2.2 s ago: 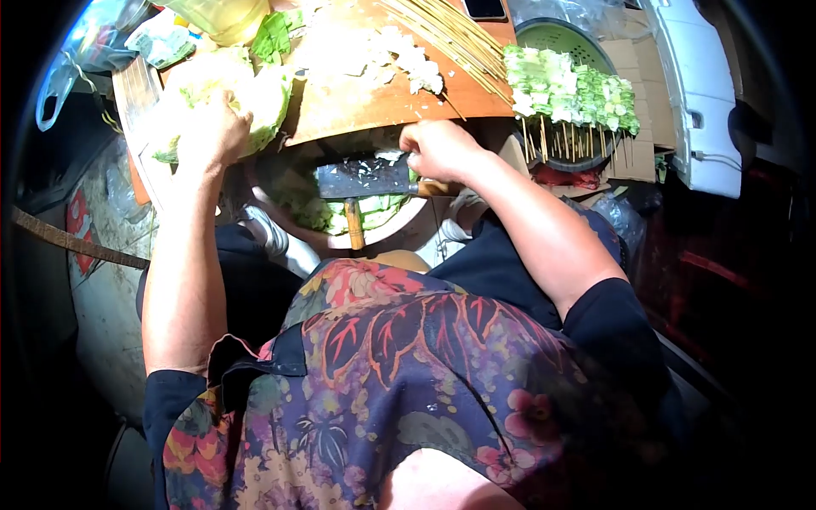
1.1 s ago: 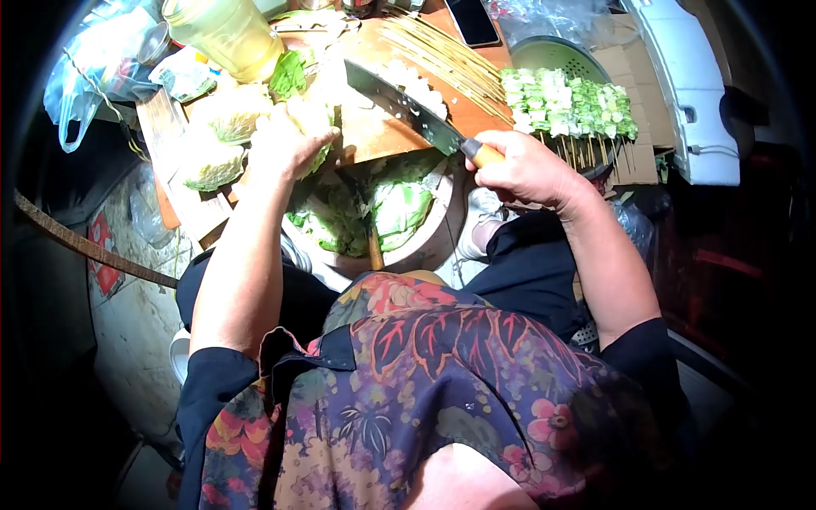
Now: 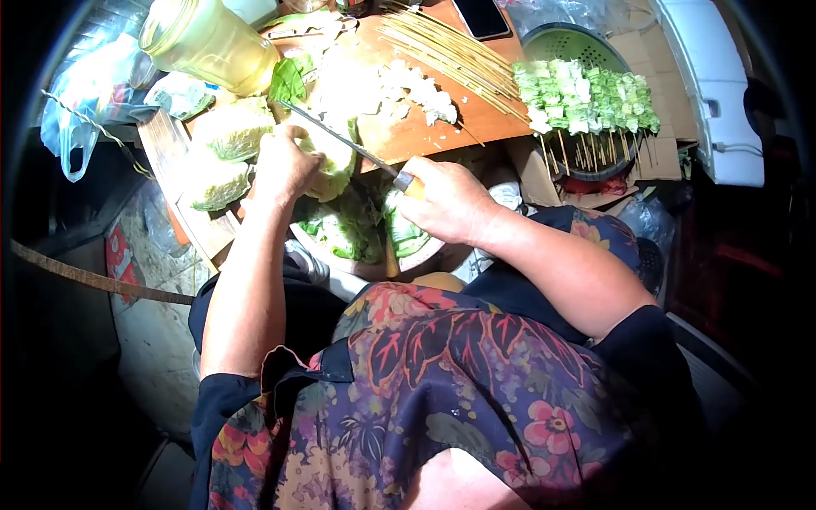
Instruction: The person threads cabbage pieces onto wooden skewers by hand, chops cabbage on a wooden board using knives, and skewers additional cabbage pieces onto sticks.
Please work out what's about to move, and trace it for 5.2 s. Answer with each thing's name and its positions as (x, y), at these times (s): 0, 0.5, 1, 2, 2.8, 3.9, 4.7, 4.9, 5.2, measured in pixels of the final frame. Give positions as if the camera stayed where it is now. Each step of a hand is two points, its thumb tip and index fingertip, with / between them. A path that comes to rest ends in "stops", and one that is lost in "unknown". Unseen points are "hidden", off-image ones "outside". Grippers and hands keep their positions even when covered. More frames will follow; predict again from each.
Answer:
cleaver with wooden handle: (351, 145) (361, 138) (377, 135) (385, 107) (374, 145) (369, 93) (384, 139) stops
large cabbage wedge: (324, 156) (337, 147) (342, 143) (339, 144) (340, 147) hidden (282, 156) stops
cabbage slice: hidden hidden hidden (358, 99) (358, 99) (340, 107) (352, 117) stops
left hand: (317, 155)/(300, 134) (327, 144)/(316, 121) (333, 137)/(330, 109) (324, 134)/(308, 113) (333, 131)/(319, 123) (319, 121)/(317, 101) (363, 138)/(353, 126) stops
right hand: (408, 198)/(414, 185) (413, 194)/(421, 178) (424, 191)/(435, 176) (422, 159)/(427, 156) (420, 194)/(434, 185) (404, 154)/(414, 153) (428, 192)/(441, 182) (429, 188)/(440, 179) (422, 182)/(433, 175)

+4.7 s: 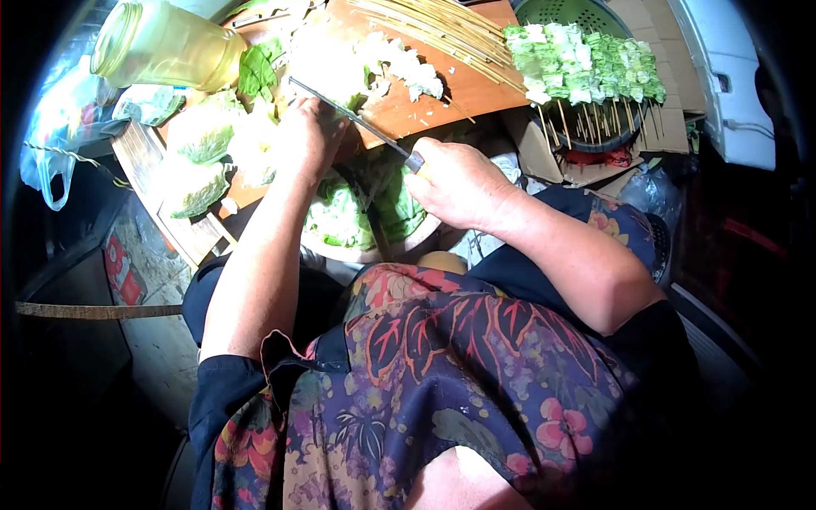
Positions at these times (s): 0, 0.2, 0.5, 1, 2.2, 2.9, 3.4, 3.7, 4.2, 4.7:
cleaver with wooden handle: (361, 122) (361, 120) (358, 117) (351, 131) (371, 157) (383, 201) stops
wooden skewer with pale cabbage pieces: (414, 73) (414, 73) (414, 73) (414, 73) (414, 73) (414, 73) (408, 66) (351, 147) stops
cabbage slice: (328, 99) (328, 100) (330, 103) (322, 115) (330, 96) (330, 96) (330, 96) hidden hidden hidden
left hand: (341, 122)/(329, 109) (342, 122)/(329, 110) (339, 122)/(328, 111) (322, 124)/(312, 126) (251, 113)/(246, 101) (303, 122)/(296, 100) (284, 108)/(279, 95) (256, 95)/(255, 93) (257, 91)/(250, 91) (273, 97)/(273, 79)
right hand: (415, 178)/(429, 165) (415, 173)/(427, 161) (408, 166)/(420, 156) (407, 184)/(418, 175) (431, 207)/(439, 192) (425, 150)/(429, 145) (436, 103)/(443, 103) (403, 177)/(406, 167) (392, 191)/(399, 184) (390, 199)/(394, 191)

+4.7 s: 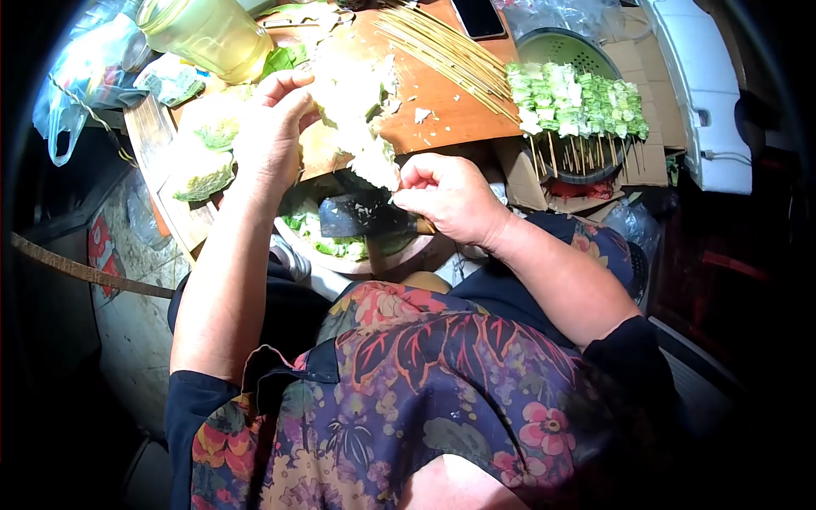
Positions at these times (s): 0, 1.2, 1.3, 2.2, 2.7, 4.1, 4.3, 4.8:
wooden skewer with pale cabbage pieces: (365, 150) (612, 90) (604, 104) (586, 105) stops
wooden skewer with a few leafy cabbage pieces: hidden hidden hidden hidden hidden (378, 118) (367, 122) (395, 100)
left hand: (305, 93)/(307, 77) (320, 99)/(323, 78) (326, 105)/(330, 85) (326, 107)/(322, 100) (343, 120)/(334, 119) (299, 86)/(296, 80) (300, 82)/(292, 71) (361, 97)/(370, 76)
right hand: (399, 200)/(402, 195) (608, 131)/(611, 133) (602, 144)/(605, 146) (595, 147)/(601, 147) (501, 119)/(501, 110) (416, 150)/(428, 147) (407, 151)/(420, 150) (418, 114)/(424, 121)

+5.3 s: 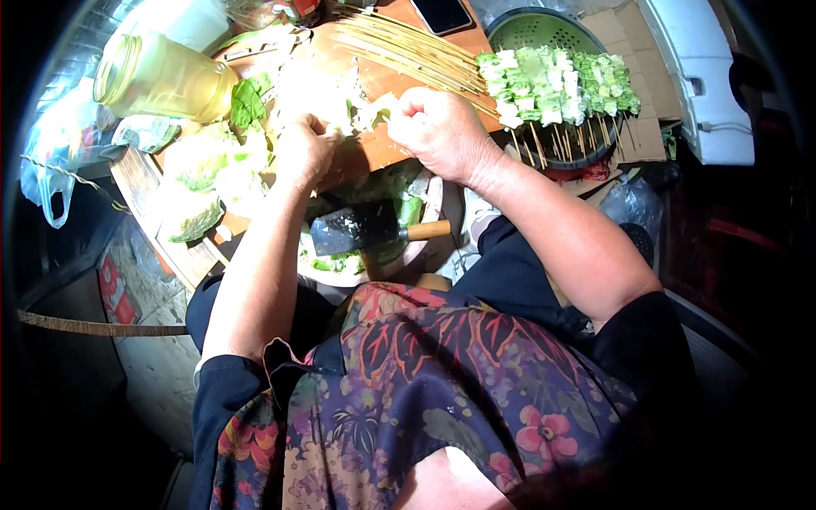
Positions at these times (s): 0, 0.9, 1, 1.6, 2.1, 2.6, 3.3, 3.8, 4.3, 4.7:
wooden skewer with a few leafy cabbage pieces: (366, 113) (356, 134) (357, 135) (360, 133) (367, 100) (374, 94) (381, 100) (380, 103) (380, 90) (394, 91)
left hand: (333, 133)/(323, 135) (269, 94)/(271, 93) (269, 93)/(272, 94) (298, 98)/(300, 94) (283, 94)/(285, 86) (302, 87)/(301, 86) (316, 81)/(316, 78) (316, 76)/(312, 77) (324, 72)/(315, 70) (316, 84)/(315, 84)
right hand: (388, 131)/(404, 135) (388, 160)/(395, 159) (388, 159)/(397, 160) (383, 156)/(400, 161) (394, 114)/(403, 122) (411, 109)/(415, 115) (418, 115)/(423, 121) (416, 120)/(423, 123) (415, 121)/(422, 125) (431, 112)/(438, 117)

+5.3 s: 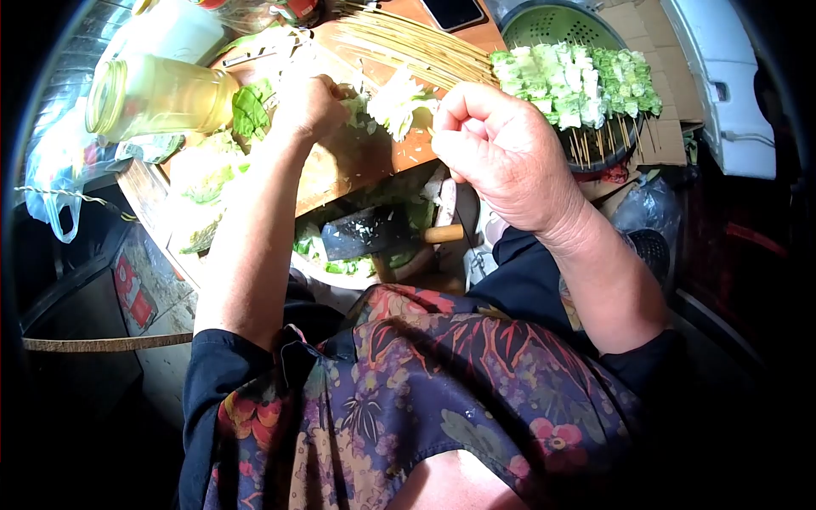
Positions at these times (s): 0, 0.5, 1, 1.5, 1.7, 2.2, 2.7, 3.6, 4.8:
cleaver with wooden handle: (379, 232) (379, 232) (379, 232) (379, 232) (379, 232) (379, 232) (379, 232) (379, 232) (403, 238)
large cabbage wedge: (255, 207) (255, 207) (255, 207) (255, 207) (255, 207) (255, 207) (252, 200) (249, 191) (312, 157)
wooden skewer with a few leafy cabbage pieces: (398, 103) (398, 109) (403, 115) (379, 131) (353, 158) (312, 195) (331, 188) (420, 95) (422, 99)
left hand: (343, 101)/(339, 92) (342, 110)/(331, 107) (338, 117)/(327, 109) (310, 116)/(307, 114) (248, 131)/(247, 129) (199, 181)/(191, 169) (285, 197)/(285, 174) (210, 207)/(189, 201) (296, 163)/(286, 147)
right hand: (439, 144)/(443, 147) (442, 147)/(447, 149) (449, 152)/(454, 155) (436, 183)/(444, 186) (414, 210)/(422, 209) (370, 253)/(381, 255) (356, 233)/(368, 234) (447, 125)/(452, 116) (479, 284)/(474, 253)

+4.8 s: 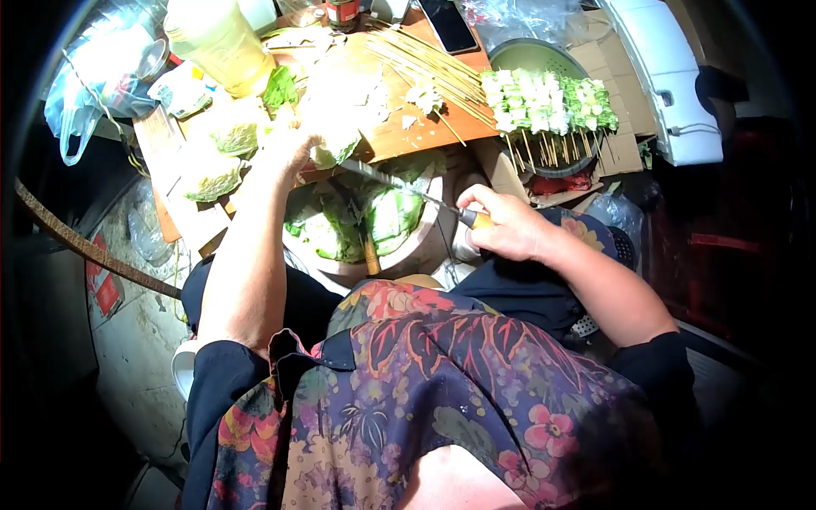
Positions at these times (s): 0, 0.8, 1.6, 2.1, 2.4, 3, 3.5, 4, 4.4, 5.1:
cleaver with wooden handle: (411, 190) (361, 152) (342, 134) (389, 83) (383, 121) (381, 134) (388, 120) (373, 134) (369, 126) (365, 129)
large cabbage wedge: (326, 138) (332, 140) (284, 126) (283, 134) stops
cabbage slice: hidden hidden (353, 122) (359, 121) (360, 118) (361, 117) (353, 134) (346, 124) (348, 125) (353, 139)
left hand: (314, 137)/(305, 124) (339, 124)/(324, 123) (292, 125)/(274, 103) (342, 138)/(352, 121) (360, 139)/(359, 122) (365, 137)/(360, 127) (348, 152)/(348, 133) (352, 132)/(342, 123) (352, 130)/(342, 122) (349, 141)/(339, 135)
right hand: (474, 236)/(468, 214) (402, 203)/(402, 187) (378, 179)/(381, 169) (412, 147)/(417, 148) (417, 179)/(421, 165) (425, 183)/(423, 171) (419, 169)/(424, 151) (420, 186)/(418, 169) (414, 172)/(409, 161) (403, 178)/(403, 166)

